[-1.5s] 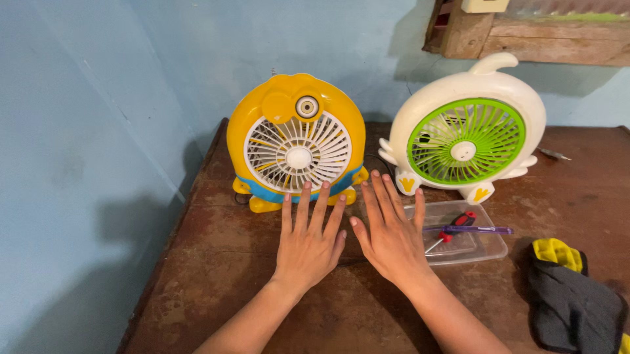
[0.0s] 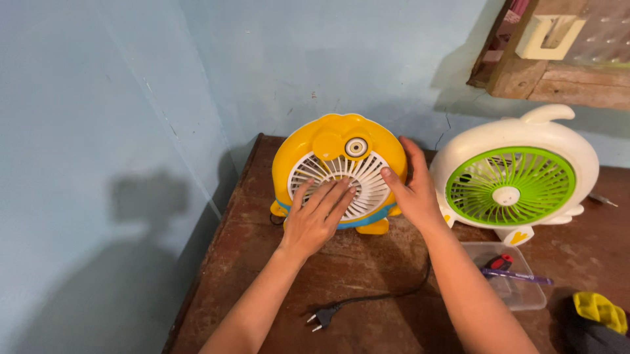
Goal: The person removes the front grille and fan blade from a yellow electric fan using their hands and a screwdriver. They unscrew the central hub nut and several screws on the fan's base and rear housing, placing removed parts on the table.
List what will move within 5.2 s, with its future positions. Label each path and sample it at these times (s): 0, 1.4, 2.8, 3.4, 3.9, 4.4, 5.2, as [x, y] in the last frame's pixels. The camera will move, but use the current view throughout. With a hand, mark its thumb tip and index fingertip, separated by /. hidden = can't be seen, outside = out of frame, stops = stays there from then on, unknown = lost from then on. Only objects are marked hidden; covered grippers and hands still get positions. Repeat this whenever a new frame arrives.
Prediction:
yellow cartoon electric fan: [341, 174] [342, 173] [343, 175] [337, 190] [336, 189] [335, 188] [331, 194]
small white round hub nut: [349, 187] [339, 191] [343, 194] [333, 211] [327, 211] [336, 209] [332, 214]
white round fan grille: [342, 185] [343, 187] [346, 189] [337, 205] [335, 206] [336, 204] [330, 210]
left hand: [337, 203]/[351, 188] [299, 193]/[276, 160] [301, 207]/[280, 164] [286, 210]/[268, 174] [282, 211]/[270, 175] [319, 231]/[333, 216] [327, 230]/[332, 218]
right hand: [384, 170]/[401, 140] [335, 200]/[343, 183] [343, 203]/[345, 185] [335, 219]/[339, 201] [347, 221]/[327, 204] [377, 207]/[404, 183] [351, 234]/[357, 221]

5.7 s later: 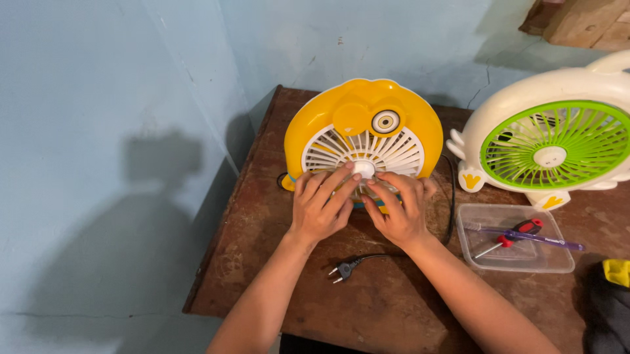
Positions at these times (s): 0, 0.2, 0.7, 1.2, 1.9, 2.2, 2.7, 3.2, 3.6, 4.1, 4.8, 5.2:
small white round hub nut: [363, 170] [361, 167] [364, 166] [358, 168] [448, 218] [496, 217] [482, 229] [475, 218] stops
left hand: [343, 192]/[355, 175] [343, 191]/[351, 183] [338, 190]/[344, 177] [342, 191]/[348, 177] [452, 233]/[459, 199] [508, 227]/[511, 205] [482, 237]/[505, 213] [458, 223]/[470, 213] [373, 205]/[383, 196] [325, 179]/[327, 171] [319, 171]/[318, 170] [318, 173]/[318, 172]
right hand: [363, 193]/[371, 181] [365, 183]/[368, 173] [355, 192]/[352, 189] [359, 178]/[361, 165] [467, 204]/[454, 202] [512, 211]/[503, 213] [502, 228]/[506, 224] [492, 221]/[496, 207] [424, 202]/[425, 185] [400, 173]/[400, 162] [400, 161]/[393, 154] [402, 165]/[396, 161]

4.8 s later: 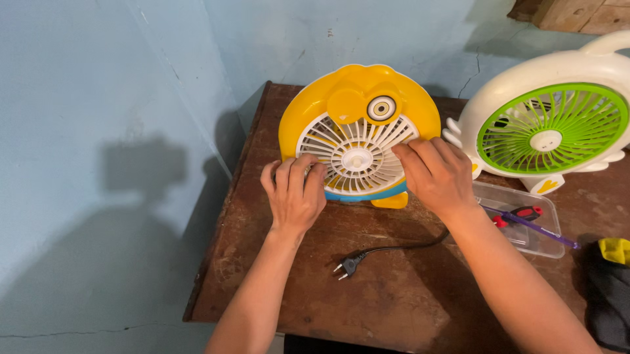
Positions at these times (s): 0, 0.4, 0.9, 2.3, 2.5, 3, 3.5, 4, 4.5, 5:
yellow cartoon electric fan: [359, 136] [360, 137] [378, 134] stops
white round fan grille: [357, 156] [358, 162] [360, 179] [614, 218] outside outside outside stops
red and black screwdriver: [510, 218] [510, 218] [510, 218] [510, 218] [510, 218] [510, 218] [510, 218] [510, 218] [525, 221] [530, 220]
dark gray and yellow cloth: [607, 297] [607, 297] [607, 297] outside outside outside outside stops
left hand: [321, 167]/[321, 166] [321, 169]/[321, 168] [303, 173]/[294, 162] [629, 216]/outside outside outside outside [510, 235]/[509, 221] [516, 220]/[538, 198] [501, 206]/[512, 199]
right hand: [405, 153]/[398, 145] [407, 157]/[402, 152] [406, 182]/[407, 176] outside outside outside outside [571, 221]/[550, 200] [551, 215]/[543, 211] [562, 226]/[551, 213]

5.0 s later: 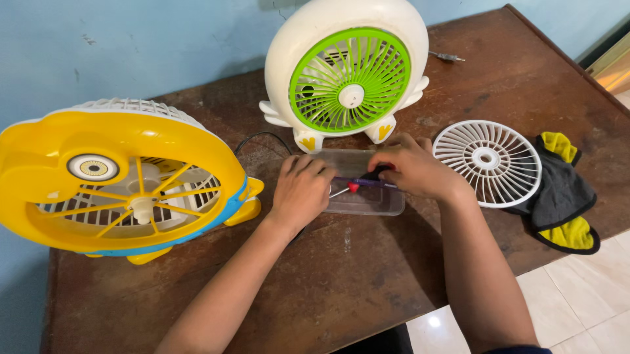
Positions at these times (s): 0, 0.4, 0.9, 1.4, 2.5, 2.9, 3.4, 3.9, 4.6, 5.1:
yellow cartoon electric fan: [123, 181] [123, 181] [123, 181] [123, 181] [136, 186] [145, 181] [145, 182] [142, 185] stops
red and black screwdriver: [361, 183] [382, 155] [373, 141] [306, 205] [250, 183] [240, 218] [228, 228] [206, 248] [213, 240] [216, 236]
left hand: [326, 184]/[333, 174] [325, 182]/[329, 171] [343, 179]/[340, 150] [264, 217]/[279, 206] [159, 221]/[110, 195] [163, 220]/[111, 202] [162, 219]/[117, 195] [164, 215]/[128, 195] [168, 209]/[122, 195] [169, 211]/[126, 195]
right hand: [382, 181]/[371, 172] [401, 134]/[398, 124] [413, 115]/[401, 119] [326, 170]/[325, 174] [257, 186]/[276, 160] [243, 230]/[270, 213] [229, 240]/[252, 229] [207, 262]/[211, 257] [217, 267]/[217, 259] [220, 247]/[218, 226]

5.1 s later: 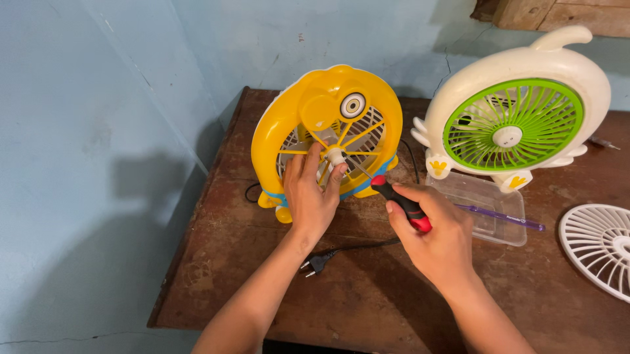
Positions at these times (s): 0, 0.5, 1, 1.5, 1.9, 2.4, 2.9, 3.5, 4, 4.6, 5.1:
left hand: [346, 166]/[321, 143] [344, 166]/[321, 144] [342, 166]/[321, 144] [327, 180]/[322, 165] [362, 183]/[373, 187] [375, 190]/[386, 171] [366, 186]/[375, 185] [366, 191]/[378, 173] [366, 189]/[379, 171] [367, 190]/[374, 179] [359, 183]/[370, 177]
right hand: [392, 204]/[401, 186] [385, 217]/[377, 205] [386, 204]/[390, 192] [379, 209]/[390, 194] [386, 205]/[394, 194] [392, 206]/[421, 184] [386, 210]/[407, 205] [388, 212]/[417, 203] [371, 222]/[403, 205] [374, 223]/[397, 209] [385, 218]/[395, 212]

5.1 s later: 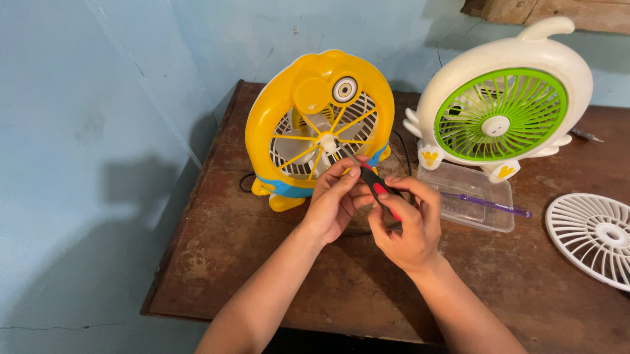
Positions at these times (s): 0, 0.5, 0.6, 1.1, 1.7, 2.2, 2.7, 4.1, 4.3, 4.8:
yellow cartoon electric fan: [320, 128] [320, 128] [320, 128] [324, 129] [323, 133] [322, 134] [321, 134] [317, 140] stops
red and black screwdriver: [374, 183] [378, 183] [377, 183] [383, 182] [384, 180] [388, 178] [387, 175] [388, 169] [389, 166] [389, 173]
left hand: [353, 168]/[364, 163] [348, 166]/[365, 165] [351, 163]/[362, 171] [341, 157]/[316, 121] [341, 155]/[325, 127] [339, 157]/[325, 130] [338, 156]/[324, 130] [344, 155]/[321, 129] [342, 158]/[318, 130] [340, 167]/[308, 132]
right hand: [378, 201]/[387, 192] [380, 201]/[400, 190] [382, 200]/[397, 190] [379, 195]/[406, 184] [385, 192]/[402, 183] [393, 187]/[416, 172] [394, 182]/[414, 165] [385, 181]/[396, 162] [394, 170]/[398, 167] [401, 196]/[393, 171]

